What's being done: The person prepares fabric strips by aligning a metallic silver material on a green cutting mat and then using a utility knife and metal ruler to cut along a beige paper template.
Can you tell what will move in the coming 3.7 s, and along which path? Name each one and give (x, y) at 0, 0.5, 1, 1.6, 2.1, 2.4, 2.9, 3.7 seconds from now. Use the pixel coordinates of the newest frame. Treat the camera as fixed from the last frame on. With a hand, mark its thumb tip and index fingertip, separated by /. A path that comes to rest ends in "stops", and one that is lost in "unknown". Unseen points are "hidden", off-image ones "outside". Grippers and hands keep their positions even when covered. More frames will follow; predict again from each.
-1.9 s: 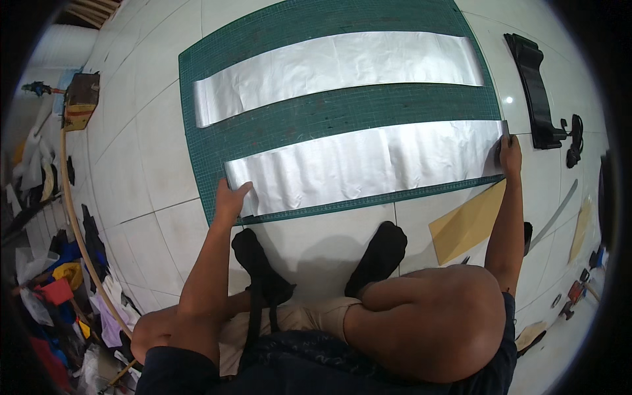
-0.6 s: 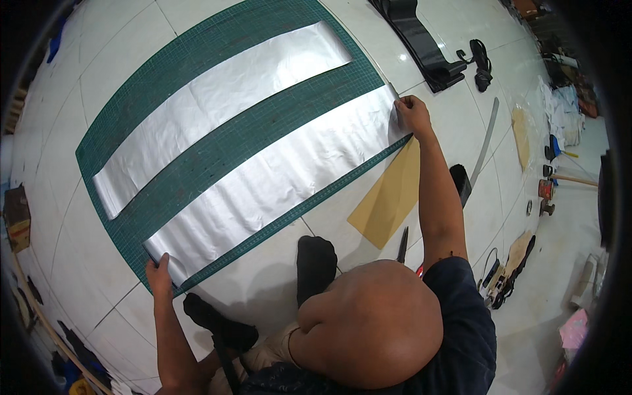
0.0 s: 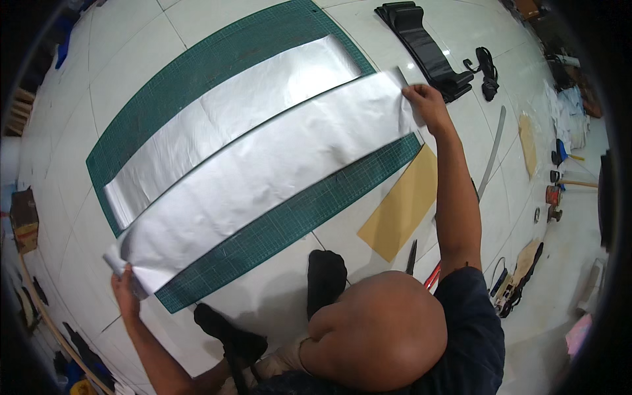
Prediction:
silver fabric strip: (265, 164) (213, 116) (228, 118) (229, 119) (217, 130) (219, 127) (219, 126) (230, 108)
left hand: (126, 265)/(128, 263) (93, 202)/(97, 201) (115, 206)/(115, 209) (117, 206)/(117, 206) (119, 205)/(112, 206) (146, 213)/(119, 174) (146, 219)/(133, 170) (161, 223)/(139, 186)
right hand: (402, 89)/(403, 90) (340, 45)/(345, 46) (337, 57)/(348, 55) (341, 55)/(351, 53) (348, 54)/(357, 54) (351, 53)/(360, 53) (349, 53)/(357, 53) (408, 98)/(420, 100)

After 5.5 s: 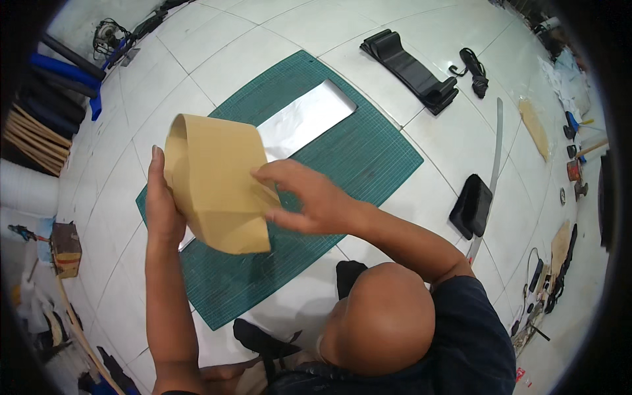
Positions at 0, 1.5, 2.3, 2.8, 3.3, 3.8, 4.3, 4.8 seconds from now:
beige paper template: (217, 183) (252, 156) (249, 163) (251, 158) (255, 151) stops
left hand: (156, 150)/(192, 148) (198, 195)/(189, 188) (267, 183)/(258, 161) stops
right hand: (272, 225)/(255, 176) (330, 116)/(345, 106) (335, 116)/(348, 105) (339, 109)/(345, 104) (338, 110)/(343, 106) (339, 109)/(344, 105) stops

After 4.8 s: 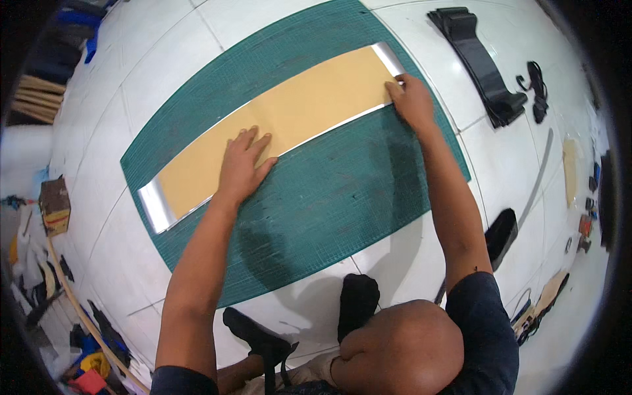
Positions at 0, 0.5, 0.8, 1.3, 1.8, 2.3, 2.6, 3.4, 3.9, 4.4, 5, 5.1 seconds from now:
beige paper template: (266, 125) (281, 117) stops
large metal binder clip: hidden hidden hidden hidden outside outside outside outside (392, 385) (419, 348) (276, 183) (280, 164)
left hand: (272, 160)/(265, 136) (255, 151)/(254, 128) (239, 154)/(252, 127) (235, 152)/(250, 124) (236, 136)/(247, 111) (242, 122)/(252, 99) (249, 121)/(255, 95) (238, 108)/(239, 87) (241, 139)/(250, 112) (268, 157)/(282, 129) (244, 155)/(264, 131) (244, 156)/(263, 132)
right hand: (387, 83)/(397, 79) (505, 242)/(505, 242) (443, 326)/(446, 328) (437, 324)/(443, 326) (437, 319)/(443, 318) (389, 339)/(401, 342) (359, 358)/(371, 358) outside outside (414, 357)/(430, 348) (284, 188)/(288, 194) (289, 173)/(289, 182)

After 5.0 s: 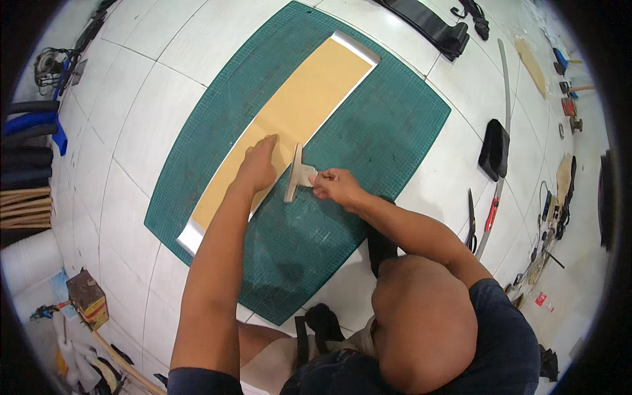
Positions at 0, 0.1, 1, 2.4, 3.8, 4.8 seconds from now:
large metal binder clip: (301, 174) (299, 157) (299, 151) stops
long steel ruler: (509, 138) (509, 138) (509, 138) (509, 138) (540, 138) (305, 64)
red utility knife: (492, 212) (492, 212) (492, 208) (493, 247) (493, 247) hidden
left hand: (263, 163)/(272, 136) (264, 163)/(271, 137) (266, 155)/(266, 137) (260, 151)/(252, 135) (268, 162)/(264, 142) (279, 137)/(265, 118)
right hand: (309, 176)/(312, 182) (308, 162)/(309, 171) (477, 212)/(483, 214) (452, 241)/(462, 238) (516, 226)/(517, 231) (421, 166)/(427, 157)

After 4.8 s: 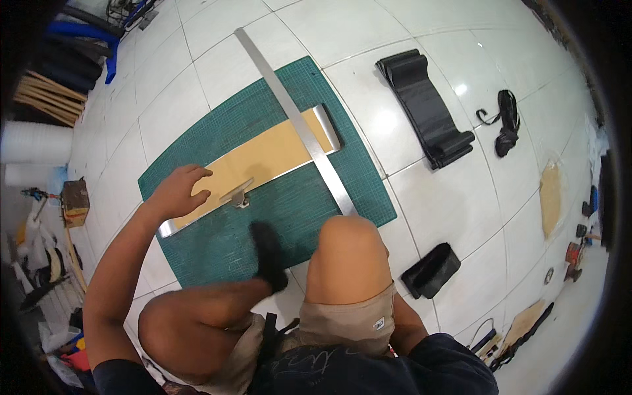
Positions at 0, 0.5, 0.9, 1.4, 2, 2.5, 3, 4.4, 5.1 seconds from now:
silver fabric strip: (260, 185) (260, 185) (260, 185) (262, 184) (278, 173) stops
long steel ruler: (297, 121) (330, 126) (328, 132) (320, 145) (324, 142) (324, 142) (327, 145) stops
left hand: (208, 193)/(210, 174) (295, 148)/(288, 125) (292, 147)/(285, 122) (296, 146)/(288, 121) (312, 150)/(305, 127) (320, 146)/(307, 119) (321, 148)/(307, 117) unknown
right hand: (346, 252)/(360, 247) (372, 237)/(389, 235) (367, 240)/(384, 238) (360, 246)/(375, 246) (359, 244)/(375, 241) (358, 250)/(376, 236) (361, 248)/(375, 237) stops

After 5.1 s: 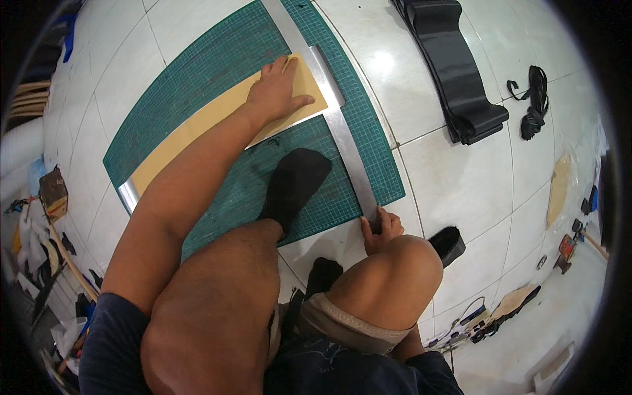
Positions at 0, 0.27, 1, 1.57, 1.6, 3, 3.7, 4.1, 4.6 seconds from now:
long steel ruler: (321, 91) (326, 90) (379, 78) (528, 241) (526, 245) (464, 255) stops
red utility knife: hidden hidden (381, 326) (381, 326) (381, 326) (381, 326) (381, 326) (316, 376) (328, 372)
short steel ruler: hidden hidden hidden hidden hidden (302, 370) (304, 352) (292, 348) (294, 350)
left hand: (310, 101)/(293, 59) (310, 101)/(292, 61) (291, 99)/(281, 70) (278, 71)/(270, 55) (277, 64)/(269, 47) (420, 34)/(413, 20) (456, 19)/(453, 11) (497, 74)/(492, 57) (402, 0)/outside
right hand: (362, 222)/(379, 207) (367, 222)/(384, 206) (421, 212)/(440, 199) (453, 307)/(462, 310) (450, 307)/(458, 310) (325, 350)/(321, 356) (306, 354)/(297, 359) (277, 354)/(268, 352) (299, 351)/(295, 349)

